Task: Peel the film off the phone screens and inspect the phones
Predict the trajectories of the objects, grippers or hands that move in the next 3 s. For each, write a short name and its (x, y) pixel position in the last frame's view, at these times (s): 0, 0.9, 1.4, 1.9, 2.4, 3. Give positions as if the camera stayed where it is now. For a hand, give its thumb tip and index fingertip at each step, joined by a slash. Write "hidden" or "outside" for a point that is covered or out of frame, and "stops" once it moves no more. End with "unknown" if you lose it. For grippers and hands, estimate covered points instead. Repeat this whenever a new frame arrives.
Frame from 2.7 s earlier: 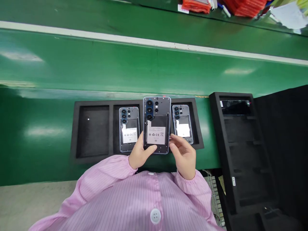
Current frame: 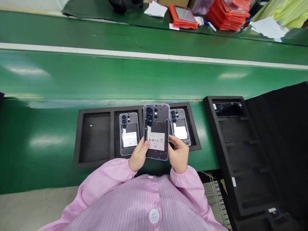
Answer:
blue smartphone with white label: (156, 132) (160, 132) (155, 129) (155, 129) (152, 125) (151, 126)
left hand: (147, 140)/(152, 134) (148, 141)/(154, 134) (148, 139)/(152, 133) (148, 139)/(152, 132) (150, 141)/(153, 132) (153, 143)/(153, 134)
right hand: (164, 141)/(164, 135) (167, 143)/(166, 144) (161, 148)/(168, 136) (164, 149)/(170, 136) (161, 146)/(160, 145) (162, 144)/(161, 146)

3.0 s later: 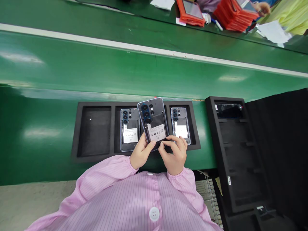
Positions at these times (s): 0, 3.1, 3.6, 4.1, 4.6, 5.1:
blue smartphone with white label: (154, 123) hidden outside hidden hidden hidden

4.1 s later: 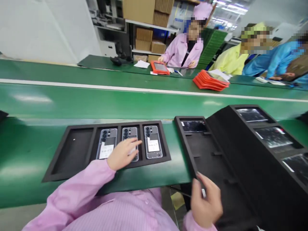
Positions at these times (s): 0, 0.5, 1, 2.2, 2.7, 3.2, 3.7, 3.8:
black foam tray with four slots: (113, 148) (113, 148) (114, 142) (114, 142) (116, 142) (114, 141) stops
left hand: (135, 151)/(140, 143) (94, 135)/(92, 130) (95, 121)/(94, 121) (91, 118)/(90, 121) (94, 120)/(95, 121) (89, 114)/(90, 117) (93, 119)/(95, 119) (92, 119)/(94, 119)
right hand: (182, 175)/(183, 166) (147, 138)/(157, 131) (151, 133)/(156, 128) (158, 126)/(159, 129) (158, 127)/(159, 129) (166, 126)/(167, 129) (163, 125)/(168, 132) (163, 124)/(168, 132)

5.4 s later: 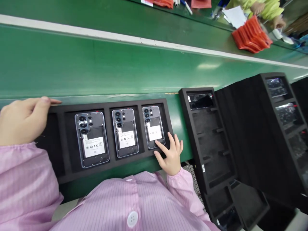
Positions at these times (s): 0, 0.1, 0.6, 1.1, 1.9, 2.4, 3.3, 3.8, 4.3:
blue smartphone with white label: (92, 139) (92, 139) (92, 139) (92, 141) (45, 173) (35, 169) (24, 153) (48, 152) (53, 163)
blue smartphone with white label: (126, 133) (126, 133) (126, 133) (126, 133) (126, 133) (126, 133) (95, 126) (115, 128) (113, 139)
blue smartphone with white label: (154, 127) (154, 127) (154, 127) (154, 127) (124, 129) (122, 128) (51, 143) (67, 154) (50, 177)
left hand: (43, 102)/(54, 101) (43, 102)/(54, 100) (89, 115)/(89, 114) (100, 120)/(96, 111) (56, 143)/(84, 129) (47, 129)/(71, 111) outside/(43, 89) (70, 168)/(27, 102) (83, 175)/(55, 133)
right hand: (157, 149)/(155, 142) (157, 150)/(156, 143) (149, 134)/(158, 121) (150, 122)/(167, 110) (117, 127)/(136, 110) (116, 127)/(132, 104) (40, 142)/(69, 94) (50, 125)/(62, 124) unknown

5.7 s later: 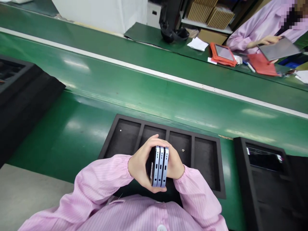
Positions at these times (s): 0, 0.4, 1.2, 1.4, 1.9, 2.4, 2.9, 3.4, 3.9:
blue smartphone with white label: (156, 166) (154, 165) (155, 172) (155, 170) (158, 174) (157, 165) (155, 184) (157, 176) (158, 174)
blue smartphone with white label: (161, 167) (158, 166) (159, 174) (159, 172) (162, 174) (158, 157) (162, 179) (163, 175) (164, 174)
blue smartphone with white label: (166, 167) (163, 167) (164, 174) (164, 171) (167, 178) (159, 153) (165, 184) (167, 176) (168, 173)
left hand: (167, 195)/(168, 147) (165, 194)/(166, 147) (166, 209)/(168, 151) (167, 205)/(168, 149) (157, 200)/(177, 158) (179, 185)/(141, 143) (161, 210)/(157, 163) (166, 213)/(168, 154) (168, 196)/(166, 151)
right hand: (148, 172)/(155, 143) (147, 170)/(154, 142) (149, 171)/(155, 148) (149, 169)/(155, 146) (156, 178)/(154, 152) (154, 162)/(158, 157) (147, 187)/(154, 153) (148, 176)/(152, 150) (149, 179)/(153, 147)

